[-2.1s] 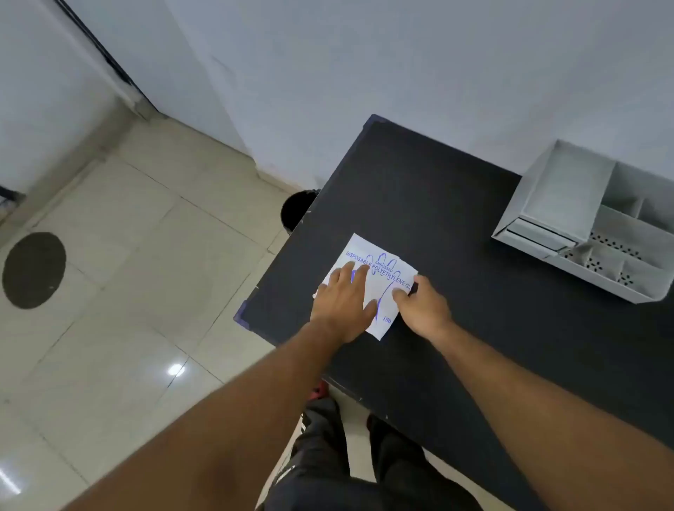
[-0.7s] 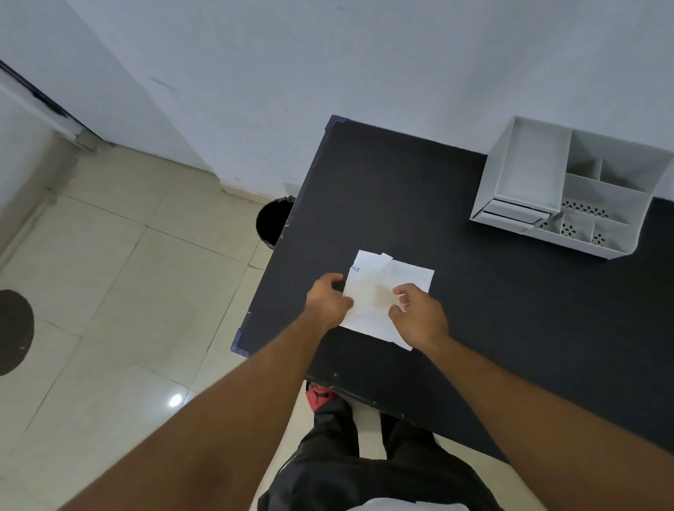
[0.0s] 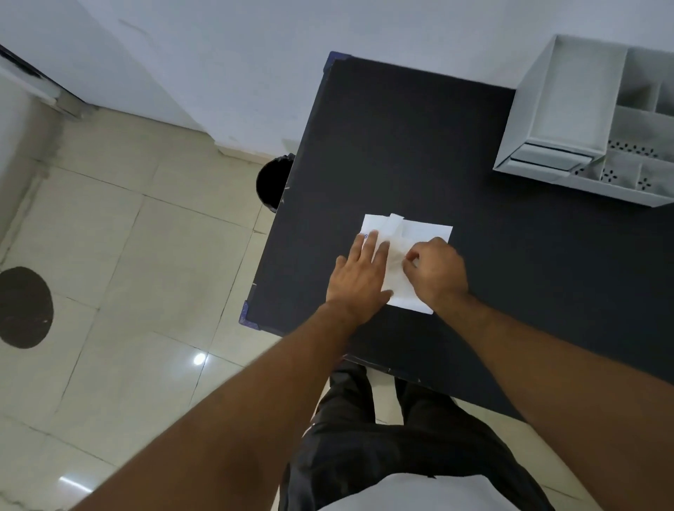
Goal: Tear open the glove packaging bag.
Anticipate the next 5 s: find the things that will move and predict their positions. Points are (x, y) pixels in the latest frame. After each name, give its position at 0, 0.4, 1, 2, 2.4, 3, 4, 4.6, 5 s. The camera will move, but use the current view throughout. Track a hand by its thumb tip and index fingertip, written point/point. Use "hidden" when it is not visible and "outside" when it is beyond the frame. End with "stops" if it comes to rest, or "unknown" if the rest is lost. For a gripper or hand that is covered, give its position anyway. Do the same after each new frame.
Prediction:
white glove packaging bag with blue print: (400, 261) (402, 264) (400, 266) (401, 262) (392, 264) (392, 241) (390, 249) (400, 235) (397, 235)
left hand: (391, 288)/(381, 239) (396, 283)/(382, 235) (395, 287)/(386, 238) (384, 281)/(366, 233) (356, 266)/(344, 252) (328, 244)/(354, 246) (350, 225)/(346, 232) (379, 206)/(370, 225) (376, 198)/(366, 214)
right hand: (407, 256)/(411, 257) (412, 254)/(413, 262) (413, 255)/(418, 262) (395, 261)/(391, 260) (394, 260)/(400, 244) (387, 246)/(385, 244) (434, 264)/(431, 262) (441, 257)/(452, 250) (441, 258)/(434, 255)

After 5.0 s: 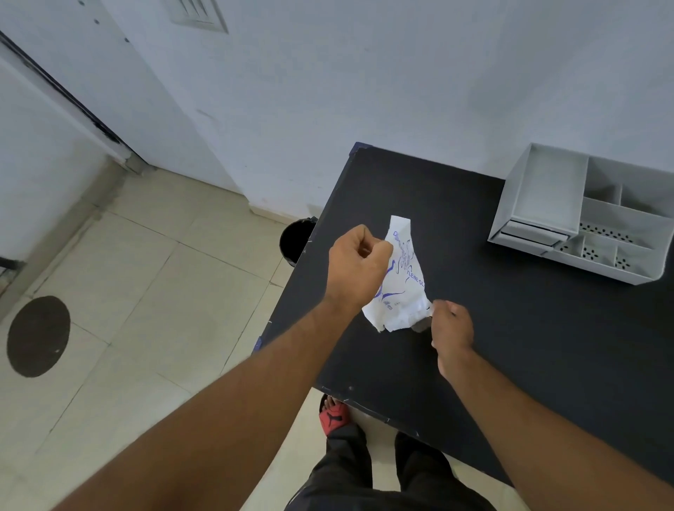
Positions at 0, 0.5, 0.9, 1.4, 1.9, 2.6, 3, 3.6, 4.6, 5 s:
white glove packaging bag with blue print: (398, 280) (358, 283) (346, 278) (350, 276) (354, 279) (358, 274) (358, 272) (363, 269) (364, 272) (360, 277)
left hand: (380, 246)/(371, 257) (324, 263)/(303, 250) (372, 312)/(362, 286) (373, 291)/(368, 294) (381, 319)/(371, 293) (368, 312)/(369, 314) (359, 311)/(359, 314) (349, 306)/(352, 307) (350, 308)/(348, 309) (353, 318)/(353, 317)
right hand: (437, 307)/(432, 304) (422, 312)/(414, 311) (407, 306)/(401, 297) (393, 305)/(396, 300) (394, 300)/(390, 305) (388, 304)/(390, 308) (383, 308)/(382, 306) (381, 307)/(378, 304) (394, 302)/(389, 294) (400, 301)/(396, 301)

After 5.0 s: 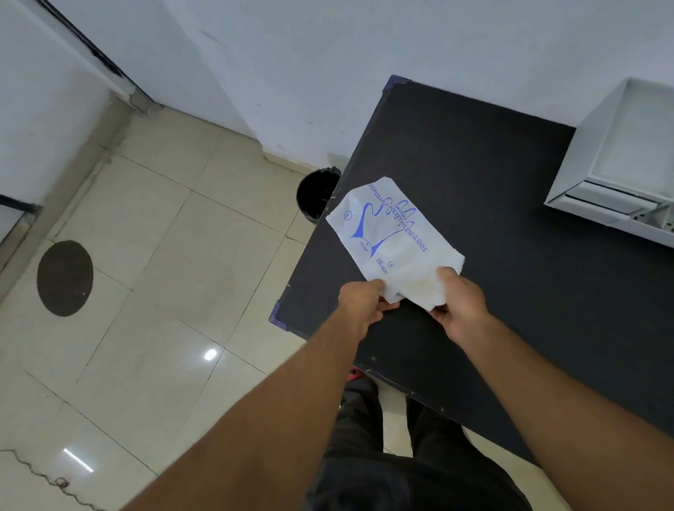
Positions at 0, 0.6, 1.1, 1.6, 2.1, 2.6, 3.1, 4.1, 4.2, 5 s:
white glove packaging bag with blue print: (391, 241) (377, 237) (378, 251) (375, 259) (386, 250) (382, 240) (383, 233) (380, 230) stops
folded stack of white plastic gloves: hidden (433, 287) (452, 274) (453, 278) (459, 275) (449, 276) (451, 273) (445, 283) (448, 283) (456, 289)
left hand: (380, 286)/(381, 285) (421, 253)/(445, 228) (440, 230)/(440, 232) (426, 236)/(432, 228) (445, 262)/(431, 278) (416, 281)/(413, 284) (399, 273)/(400, 273) (385, 267)/(385, 272) (383, 269)/(383, 275) (423, 288)/(428, 249)
right hand: (436, 270)/(430, 270) (446, 273)/(442, 271) (473, 250)/(463, 255) (470, 256)/(461, 258) (471, 265)/(467, 262) (451, 289)/(453, 270) (457, 288)/(458, 265) (456, 289)/(454, 277) (461, 280)/(456, 275) (469, 275)/(472, 269)

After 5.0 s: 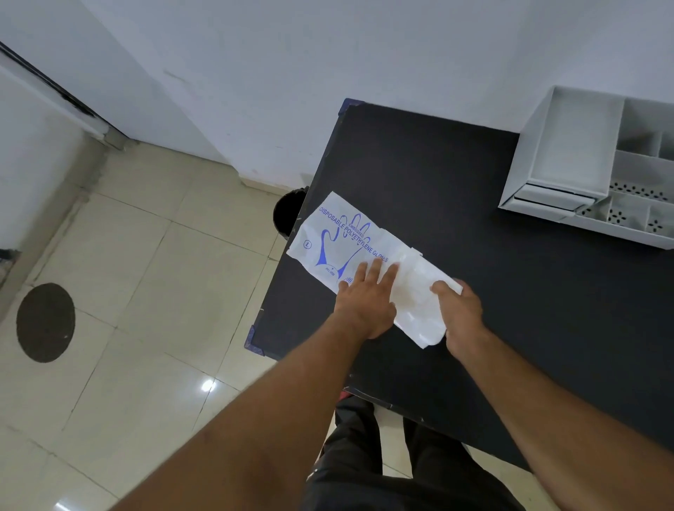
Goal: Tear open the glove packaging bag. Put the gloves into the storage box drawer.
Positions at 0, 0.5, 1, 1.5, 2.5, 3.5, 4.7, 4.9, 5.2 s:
white glove packaging bag with blue print: (345, 249) (346, 247) (356, 257) stops
folded stack of white plastic gloves: (422, 298) (427, 299) (470, 288) (525, 275) (491, 190) (485, 207) (550, 216) (548, 242) (554, 242)
gray storage box drawer: (541, 209) (541, 209) (541, 209) (541, 209) (559, 207) (542, 229) (540, 241) stops
left hand: (391, 300)/(393, 260) (394, 299)/(390, 259) (405, 303)/(397, 263) (481, 259)/(487, 271) (487, 184)/(469, 172) (476, 209)/(482, 197) (539, 200)/(538, 194) (530, 224)/(519, 219) (540, 229)/(532, 231)
right hand: (432, 283)/(436, 277) (436, 295)/(444, 289) (497, 285)/(499, 277) (545, 295)/(553, 279) (562, 200)/(555, 201) (539, 257)/(527, 270) (582, 206)/(581, 203) (584, 235)/(592, 225) (573, 241)/(577, 226)

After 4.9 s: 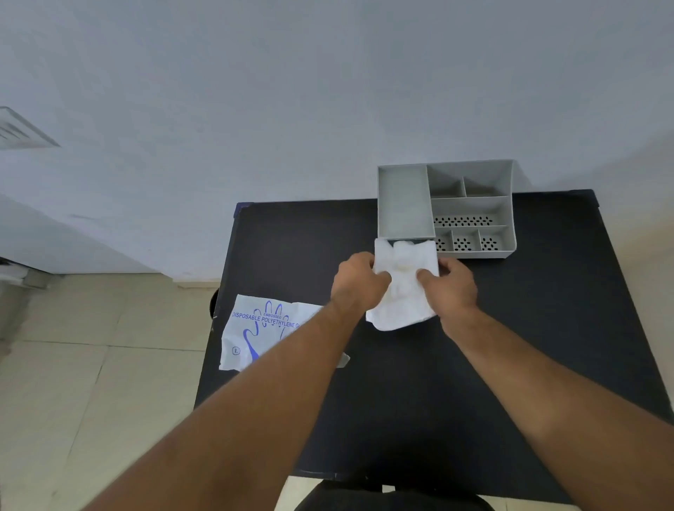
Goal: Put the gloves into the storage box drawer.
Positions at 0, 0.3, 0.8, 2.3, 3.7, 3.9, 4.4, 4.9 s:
folded stack of white plastic gloves: (403, 283) (407, 282) (409, 275) (400, 284) (403, 271) (402, 271) (400, 275) (400, 264)
left hand: (384, 274)/(378, 271) (393, 276)/(389, 278) (389, 264)/(388, 250) (385, 264)/(387, 239) (384, 272)/(380, 262) (386, 272)/(382, 268) (389, 277)/(385, 266) (386, 288)/(387, 255)
right hand: (424, 271)/(430, 261) (419, 277)/(420, 265) (425, 271)/(430, 251) (395, 263)/(391, 250) (395, 284)/(401, 273) (399, 275)/(403, 268) (403, 282)/(400, 247) (393, 286)/(404, 252)

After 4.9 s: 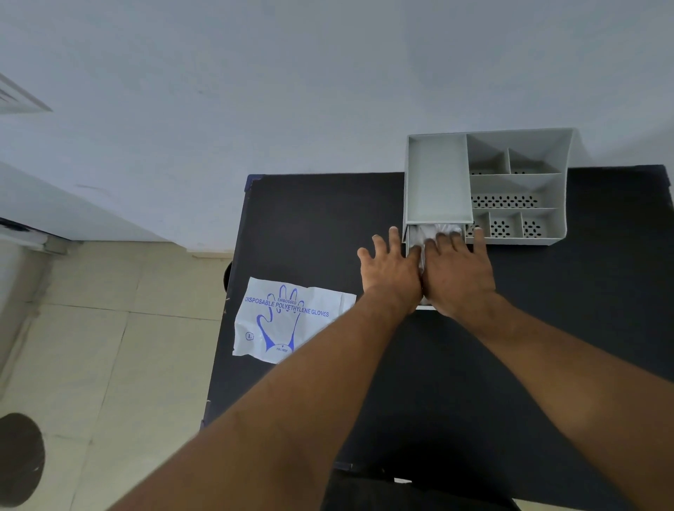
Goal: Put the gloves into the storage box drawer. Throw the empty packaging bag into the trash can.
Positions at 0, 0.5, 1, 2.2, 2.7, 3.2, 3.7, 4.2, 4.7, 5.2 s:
folded stack of white plastic gloves: (427, 253) (431, 253) (431, 256) (440, 254) (435, 251) (434, 250) (437, 243) (434, 238) hidden hidden
gray storage box drawer: (435, 270) (435, 270) (435, 270) (441, 265) (436, 261) (435, 259) (439, 249) (436, 246) (438, 237) (439, 238)
left hand: (410, 279)/(412, 241) (412, 269)/(396, 249) (416, 288)/(403, 280) (421, 276)/(411, 275) (417, 263)/(415, 267) (408, 253)/(400, 264) (423, 260)/(410, 237) (411, 257)/(415, 213) (410, 235)/(414, 216) (417, 237)/(423, 203)
right hand: (418, 278)/(431, 239) (422, 283)/(423, 274) (423, 296)/(422, 268) (413, 301)/(429, 263) (424, 294)/(417, 259) (436, 299)/(437, 285) (438, 280)/(434, 267) (455, 257)/(454, 216) (461, 236)/(456, 222) (453, 242)/(454, 214)

